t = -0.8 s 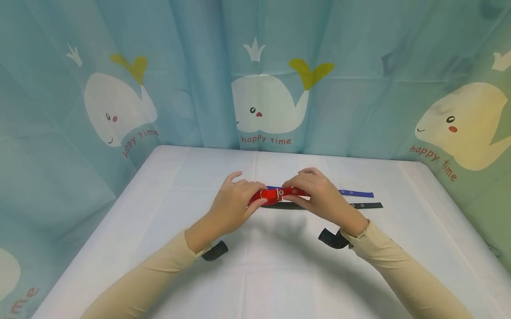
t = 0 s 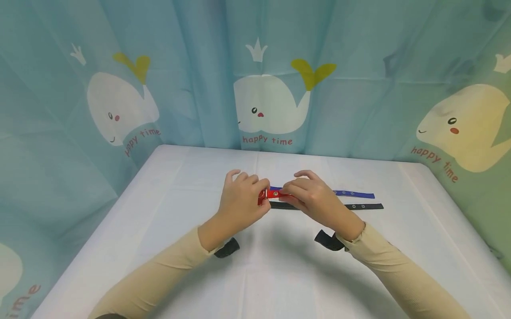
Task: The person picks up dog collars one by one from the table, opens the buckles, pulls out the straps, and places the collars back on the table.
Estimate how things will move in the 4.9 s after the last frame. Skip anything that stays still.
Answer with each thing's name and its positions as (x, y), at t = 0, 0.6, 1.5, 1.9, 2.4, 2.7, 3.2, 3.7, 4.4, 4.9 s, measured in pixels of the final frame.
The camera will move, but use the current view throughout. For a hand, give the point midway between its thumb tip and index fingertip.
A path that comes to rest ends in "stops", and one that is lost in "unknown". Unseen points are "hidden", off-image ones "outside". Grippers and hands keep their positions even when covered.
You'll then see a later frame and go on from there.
left hand: (267, 194) (278, 196) (275, 195) (271, 195) (271, 198) (274, 197) (268, 194) (265, 194) (271, 197) (272, 196)

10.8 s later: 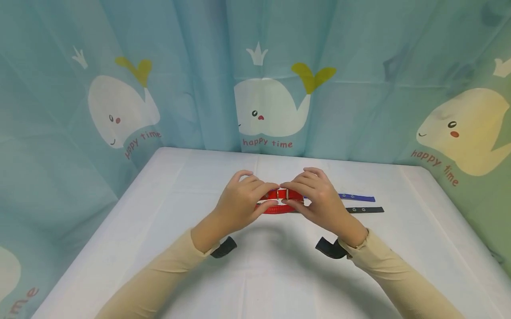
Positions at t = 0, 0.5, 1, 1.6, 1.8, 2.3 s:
red dog collar: (281, 199) (282, 202) (281, 201) (287, 209) (288, 209) (304, 187)
left hand: (274, 194) (276, 199) (267, 201) (277, 201) (274, 197) (242, 182)
right hand: (285, 195) (286, 198) (288, 198) (283, 201) (285, 199) (325, 194)

